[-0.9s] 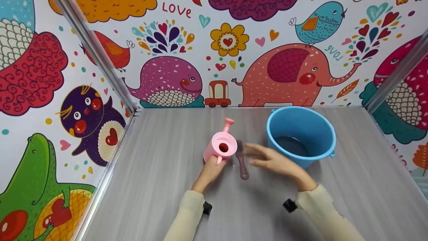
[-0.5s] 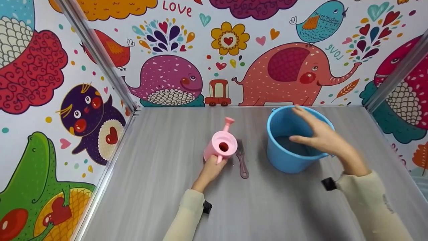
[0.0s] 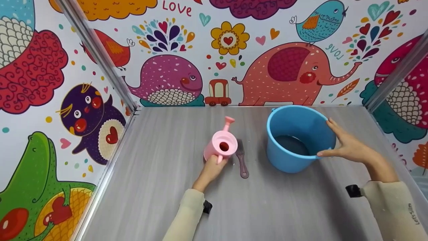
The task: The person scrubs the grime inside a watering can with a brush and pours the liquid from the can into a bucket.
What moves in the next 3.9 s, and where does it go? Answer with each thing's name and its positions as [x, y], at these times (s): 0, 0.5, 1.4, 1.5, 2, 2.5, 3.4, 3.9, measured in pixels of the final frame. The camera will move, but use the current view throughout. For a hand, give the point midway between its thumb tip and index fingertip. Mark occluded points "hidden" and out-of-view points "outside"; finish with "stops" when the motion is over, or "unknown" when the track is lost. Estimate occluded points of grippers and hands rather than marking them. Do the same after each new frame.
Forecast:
pink watering can: [221, 145] [227, 134] [286, 81] [292, 80] [301, 76] [304, 77] [296, 95] [265, 103]
left hand: [224, 164] [227, 154] [280, 112] [285, 110] [291, 104] [291, 103] [296, 120] [265, 120]

